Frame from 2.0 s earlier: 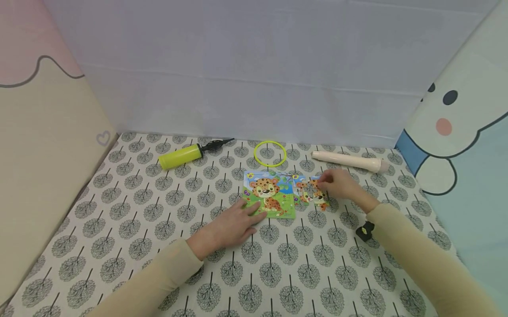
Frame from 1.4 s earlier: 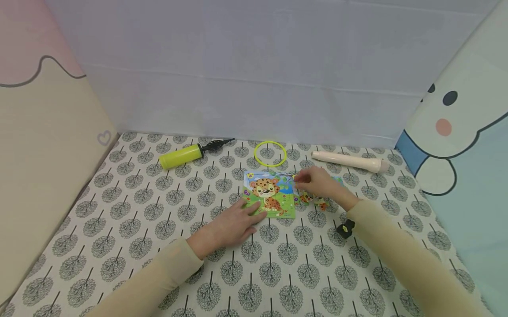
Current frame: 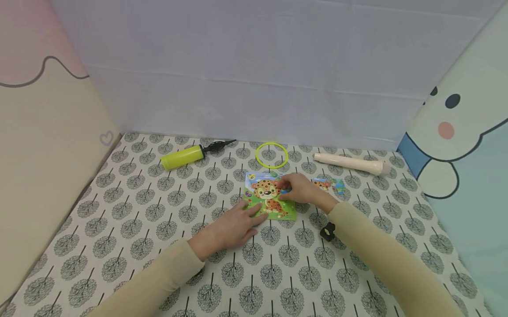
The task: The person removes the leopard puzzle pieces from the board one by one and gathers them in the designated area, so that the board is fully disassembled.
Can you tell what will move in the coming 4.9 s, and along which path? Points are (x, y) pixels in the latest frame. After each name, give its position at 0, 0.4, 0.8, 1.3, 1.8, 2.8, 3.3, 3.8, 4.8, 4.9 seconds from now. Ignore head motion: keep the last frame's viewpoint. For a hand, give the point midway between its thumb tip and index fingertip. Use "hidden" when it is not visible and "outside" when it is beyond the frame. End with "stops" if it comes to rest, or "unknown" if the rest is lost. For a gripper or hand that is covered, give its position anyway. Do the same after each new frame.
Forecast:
blue and green puzzle piece: (287, 196) (286, 195) (287, 195) (287, 195) (288, 194) (328, 199) (343, 202) stops
right hand: (276, 194) (277, 191) (276, 189) (277, 189) (279, 187) (322, 188) (339, 193) stops

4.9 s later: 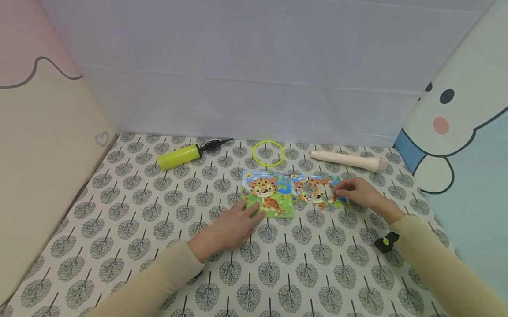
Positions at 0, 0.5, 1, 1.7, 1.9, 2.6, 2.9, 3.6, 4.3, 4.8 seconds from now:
green grass corner puzzle piece: (252, 209) (252, 209) (252, 209) (252, 209) (252, 209) (253, 209) (253, 209) (253, 206) (261, 196) (294, 206)
left hand: (260, 221) (258, 225) (260, 225) (263, 227) stops
right hand: (333, 192) (319, 186) (289, 189) (264, 189) (258, 190) (251, 196) (251, 197) (250, 195) (260, 184) (292, 197)

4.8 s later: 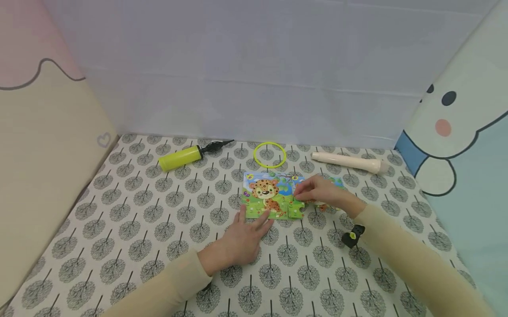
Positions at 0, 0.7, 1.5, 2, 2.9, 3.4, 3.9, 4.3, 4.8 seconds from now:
green grass corner puzzle piece: (295, 208) (304, 219) stops
right hand: (293, 198) (300, 208) (286, 202) (271, 200) (264, 204) (264, 203) (265, 202) stops

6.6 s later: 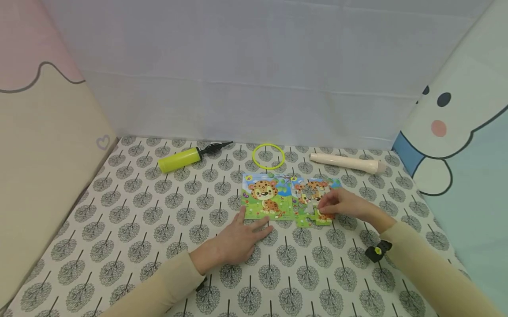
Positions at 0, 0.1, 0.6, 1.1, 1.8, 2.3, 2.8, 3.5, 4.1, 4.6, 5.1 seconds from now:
green corner puzzle piece with leopard tail: (286, 212) (286, 212) (286, 212) (286, 212) (286, 212) (286, 212) (286, 212) (287, 209) (320, 209) (341, 215) (345, 221)
right hand: (318, 211) (319, 212) (320, 213) (320, 212) (301, 204) (285, 204) (278, 205) (282, 199) (316, 201) (338, 203) (342, 211)

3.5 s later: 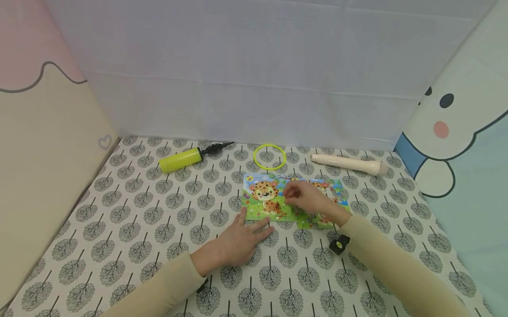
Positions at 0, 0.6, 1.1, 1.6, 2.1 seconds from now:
green corner puzzle piece with leopard tail: (288, 210) (321, 210) (342, 216) (346, 222) (347, 224)
right hand: (283, 199) (317, 202) (339, 204) (343, 212) (344, 214)

